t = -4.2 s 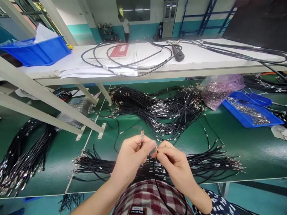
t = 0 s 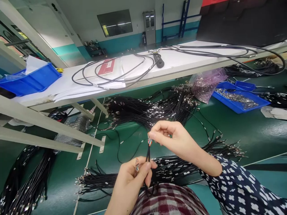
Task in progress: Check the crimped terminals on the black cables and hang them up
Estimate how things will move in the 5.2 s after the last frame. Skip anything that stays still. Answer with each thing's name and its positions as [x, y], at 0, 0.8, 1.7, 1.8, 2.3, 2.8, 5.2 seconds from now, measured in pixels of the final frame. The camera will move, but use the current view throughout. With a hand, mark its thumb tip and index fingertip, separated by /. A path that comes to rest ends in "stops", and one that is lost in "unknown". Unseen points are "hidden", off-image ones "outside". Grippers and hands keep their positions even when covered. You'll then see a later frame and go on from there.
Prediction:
pair of black cables with crimped terminals: [148, 156] [152, 159] [151, 158] [151, 159] [152, 157] [153, 157] [154, 160]
left hand: [152, 160]/[156, 168] [154, 163]/[159, 172] [151, 161]/[152, 168] [151, 162]/[152, 168] [152, 161]/[152, 166] [153, 159]/[154, 168] [103, 159]/[100, 165]
right hand: [149, 134]/[153, 142] [154, 130]/[153, 136] [155, 137]/[160, 145] [157, 138]/[161, 147] [156, 141]/[161, 148] [155, 140]/[159, 147] unknown

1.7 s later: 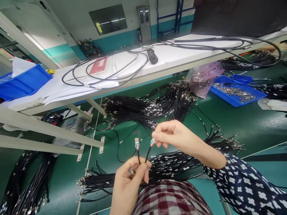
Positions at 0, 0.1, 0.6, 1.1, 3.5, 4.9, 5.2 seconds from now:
pair of black cables with crimped terminals: [147, 158] [147, 158] [148, 157] [149, 156] [153, 157] hidden hidden
black cable with crimped terminals: hidden hidden hidden hidden hidden [171, 109] [128, 143]
left hand: [147, 160]/[149, 167] [147, 161]/[149, 166] [148, 160]/[150, 165] [150, 158]/[151, 167] [102, 160]/[100, 165] [111, 125]/[113, 122] [129, 144]/[133, 149]

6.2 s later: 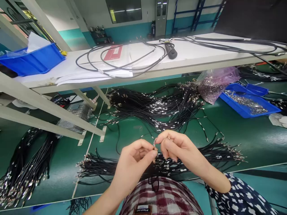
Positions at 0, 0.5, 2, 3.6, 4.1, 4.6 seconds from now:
pair of black cables with crimped terminals: hidden hidden hidden [173, 145] [174, 135] [175, 150]
right hand: [161, 139]/[157, 144] [153, 140]/[163, 150] [157, 135]/[164, 147] [180, 137]/[175, 137] [193, 116]/[187, 116] [175, 120]/[168, 128]

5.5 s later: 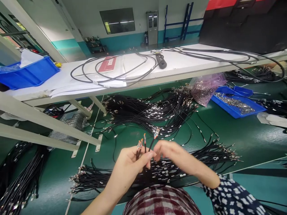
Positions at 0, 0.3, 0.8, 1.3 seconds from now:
pair of black cables with crimped terminals: [147, 152] [151, 157] [153, 161] [151, 160]
left hand: [154, 152]/[153, 163] [157, 159]/[158, 163] [156, 163]/[159, 163] [152, 153]/[152, 162]
right hand: [157, 150]/[154, 159] [159, 133]/[165, 149] [160, 139]/[165, 155] [161, 123]/[159, 136]

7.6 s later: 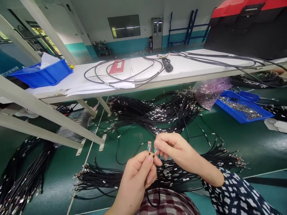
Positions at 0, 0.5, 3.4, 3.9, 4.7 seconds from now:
pair of black cables with crimped terminals: hidden hidden [164, 147] [151, 150] [154, 154]
left hand: [152, 153]/[160, 164] [152, 154]/[159, 166] [138, 151]/[137, 145] [155, 152]/[155, 165] [155, 157]/[157, 162]
right hand: [154, 140]/[159, 154] [152, 141]/[156, 154] [163, 148]/[160, 150] [158, 158]/[155, 170] [164, 131]/[163, 145]

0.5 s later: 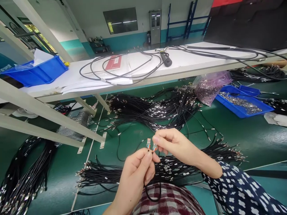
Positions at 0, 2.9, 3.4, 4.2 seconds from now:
pair of black cables with crimped terminals: hidden [164, 143] [151, 147] [153, 150]
left hand: [152, 151]/[158, 163] [138, 148]/[137, 142] [154, 148]/[155, 162] [155, 153]/[157, 159]
right hand: [151, 138]/[156, 150] [163, 144]/[160, 147] [157, 154]/[155, 166] [162, 127]/[163, 142]

